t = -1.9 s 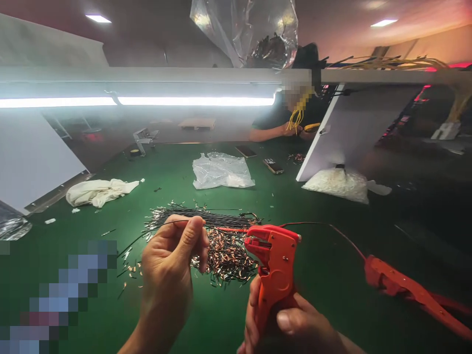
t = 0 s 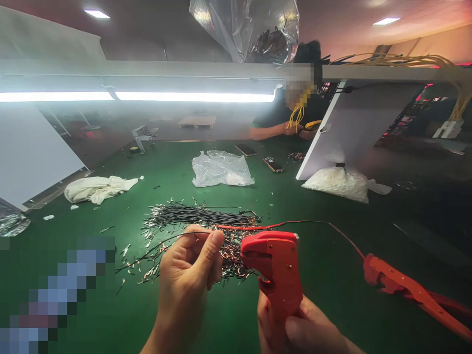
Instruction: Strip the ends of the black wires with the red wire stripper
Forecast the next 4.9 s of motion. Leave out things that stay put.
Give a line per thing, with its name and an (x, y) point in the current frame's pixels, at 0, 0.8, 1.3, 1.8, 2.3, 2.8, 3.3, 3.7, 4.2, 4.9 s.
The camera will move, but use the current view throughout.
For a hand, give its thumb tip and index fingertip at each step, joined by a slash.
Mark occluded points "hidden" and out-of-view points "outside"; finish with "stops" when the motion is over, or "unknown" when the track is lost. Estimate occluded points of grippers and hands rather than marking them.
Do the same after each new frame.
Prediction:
red wire stripper: (282, 277) (278, 274) (278, 267) (297, 240) (279, 249) (283, 249) (294, 232) (294, 237) (284, 247) (288, 264)
thin black wire: (173, 237) (173, 237) (173, 234) (204, 246) (215, 249) (220, 261) (217, 252) (215, 251) (210, 261) (197, 261)
left hand: (222, 234)/(216, 250) (223, 229)/(219, 246) (217, 229)/(214, 244) (247, 249)/(246, 263) (264, 262)/(263, 269) (265, 268)/(264, 281) (259, 257)/(261, 261) (260, 260)/(261, 263) (255, 261)/(257, 271) (244, 254)/(245, 271)
right hand: (286, 327)/(270, 334) (280, 304)/(269, 329) (282, 296)/(267, 318) (278, 264)/(276, 254) (262, 283)/(266, 285) (273, 273)/(270, 266) (276, 250)/(280, 249) (274, 258)/(274, 250) (269, 274)/(267, 271) (291, 300)/(273, 279)

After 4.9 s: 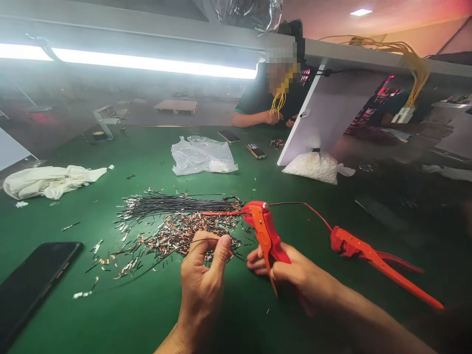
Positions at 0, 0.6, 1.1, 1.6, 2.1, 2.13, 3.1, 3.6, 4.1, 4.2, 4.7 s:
red wire stripper: (268, 242) (263, 231) (263, 228) (271, 224) (265, 246) (266, 244) (256, 251) (255, 252) (254, 256) (252, 256) (271, 227)
thin black wire: (177, 250) (137, 247) (188, 194) (201, 210) (172, 210) (167, 210) (101, 265) (122, 277) (162, 213) (160, 215) (130, 250)
left hand: (226, 238)/(228, 254) (222, 232)/(218, 253) (214, 229)/(210, 254) (232, 231)/(229, 245) (186, 209)/(186, 222) (185, 211)/(186, 223) (202, 237)/(206, 243) (216, 243)/(220, 245) (179, 214)/(183, 224) (177, 213)/(180, 221) (211, 234)/(216, 237)
right hand: (271, 273)/(255, 257) (266, 278)/(244, 260) (262, 268)/(239, 246) (268, 263)/(247, 244) (264, 297)/(246, 277) (264, 295)/(246, 276) (254, 300)/(235, 289) (253, 300)/(241, 295) (255, 307)/(244, 304) (256, 308)/(241, 304) (266, 264)/(242, 233)

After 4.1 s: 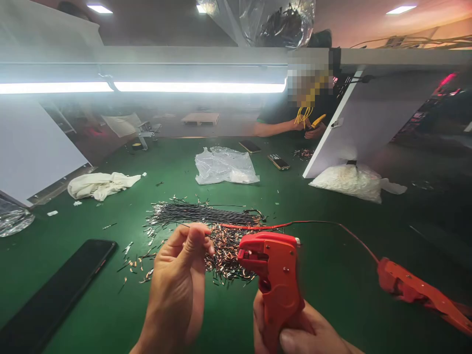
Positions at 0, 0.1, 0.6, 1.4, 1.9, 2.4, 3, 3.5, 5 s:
red wire stripper: (281, 283) (279, 283) (302, 252) (287, 281) (279, 285) (278, 283) (282, 280) (281, 266) (288, 272)
thin black wire: (189, 226) (187, 228) (159, 261) (153, 297) (166, 297) (165, 291) (167, 265) (184, 309) hidden
left hand: (206, 230)/(207, 238) (204, 228)/(205, 234) (235, 253)/(241, 257) (215, 251)/(221, 258) (226, 258)/(236, 264) (225, 258)/(234, 263) (213, 247)/(220, 256) (236, 264)/(245, 270) (267, 317)/(273, 309)
right hand: (286, 351)/(270, 341) (286, 352)/(267, 340) (297, 297)/(267, 254) (291, 343)/(257, 314) outside/(247, 318) (285, 353)/(248, 318) (288, 339)/(254, 316) (296, 344)/(259, 295) (285, 308)/(273, 327)

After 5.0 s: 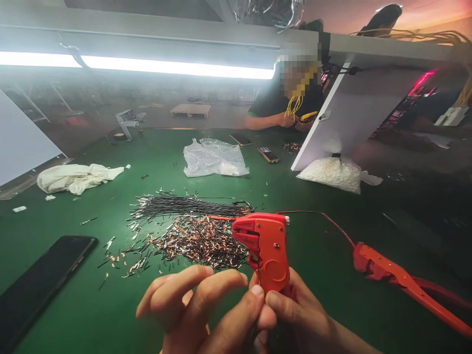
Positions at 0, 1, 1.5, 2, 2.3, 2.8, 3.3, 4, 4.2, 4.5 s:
red wire stripper: (272, 259) (269, 265) (269, 276) (269, 278) (270, 278) (274, 276) (275, 268) (276, 265) (271, 265) (258, 261)
thin black wire: hidden (173, 228) (181, 227) (178, 227) (184, 230) (188, 229) (194, 229) hidden hidden hidden
left hand: (249, 302)/(255, 295) (198, 227)/(202, 230) (202, 226)/(205, 231) (199, 227)/(201, 231) (205, 228)/(209, 233) (211, 228)/(212, 240) (215, 227)/(218, 242) (226, 241)/(235, 248) (217, 237)/(225, 243) (195, 226)/(202, 222)
right hand: (268, 293)/(256, 311) (274, 326)/(249, 320) (264, 345)/(242, 334) unknown

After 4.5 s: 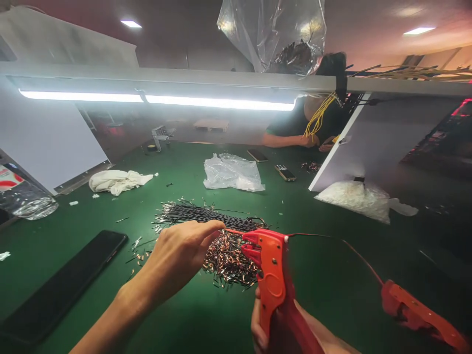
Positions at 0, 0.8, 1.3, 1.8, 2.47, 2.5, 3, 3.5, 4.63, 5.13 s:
red wire stripper: (274, 278) (279, 277) (282, 275) (283, 279) (290, 267) (291, 264) (285, 274) (280, 284) hidden (286, 278)
thin black wire: hidden (165, 216) hidden hidden hidden hidden (164, 224) (157, 222) hidden (227, 239)
left hand: (216, 235)/(222, 232) (212, 228)/(228, 238) (220, 232)/(235, 244) (223, 236)/(230, 240) (212, 243)/(224, 253) (213, 243)/(226, 253) (206, 230)/(222, 238) (205, 226)/(218, 236) (216, 239)/(231, 248) (229, 233)/(241, 250)
right hand: outside/(263, 341) (288, 346)/(268, 335) (285, 331)/(272, 345) (280, 335)/(279, 345) (293, 312)/(271, 308) (292, 306)/(271, 301) unknown

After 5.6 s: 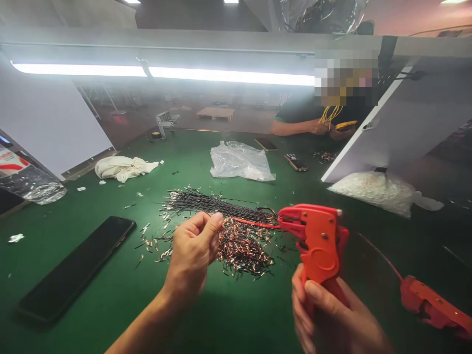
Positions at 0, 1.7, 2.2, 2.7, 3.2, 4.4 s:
red wire stripper: (320, 255) hidden (293, 278) (288, 283) (296, 264) (319, 245)
thin black wire: (214, 220) (239, 238) (237, 235) (233, 236) (217, 228) (232, 252)
left hand: (230, 214)/(220, 235) (244, 225)/(230, 251) (239, 223)/(230, 246) (236, 222)/(227, 246) (223, 216)/(217, 237) (287, 280)/(283, 307)

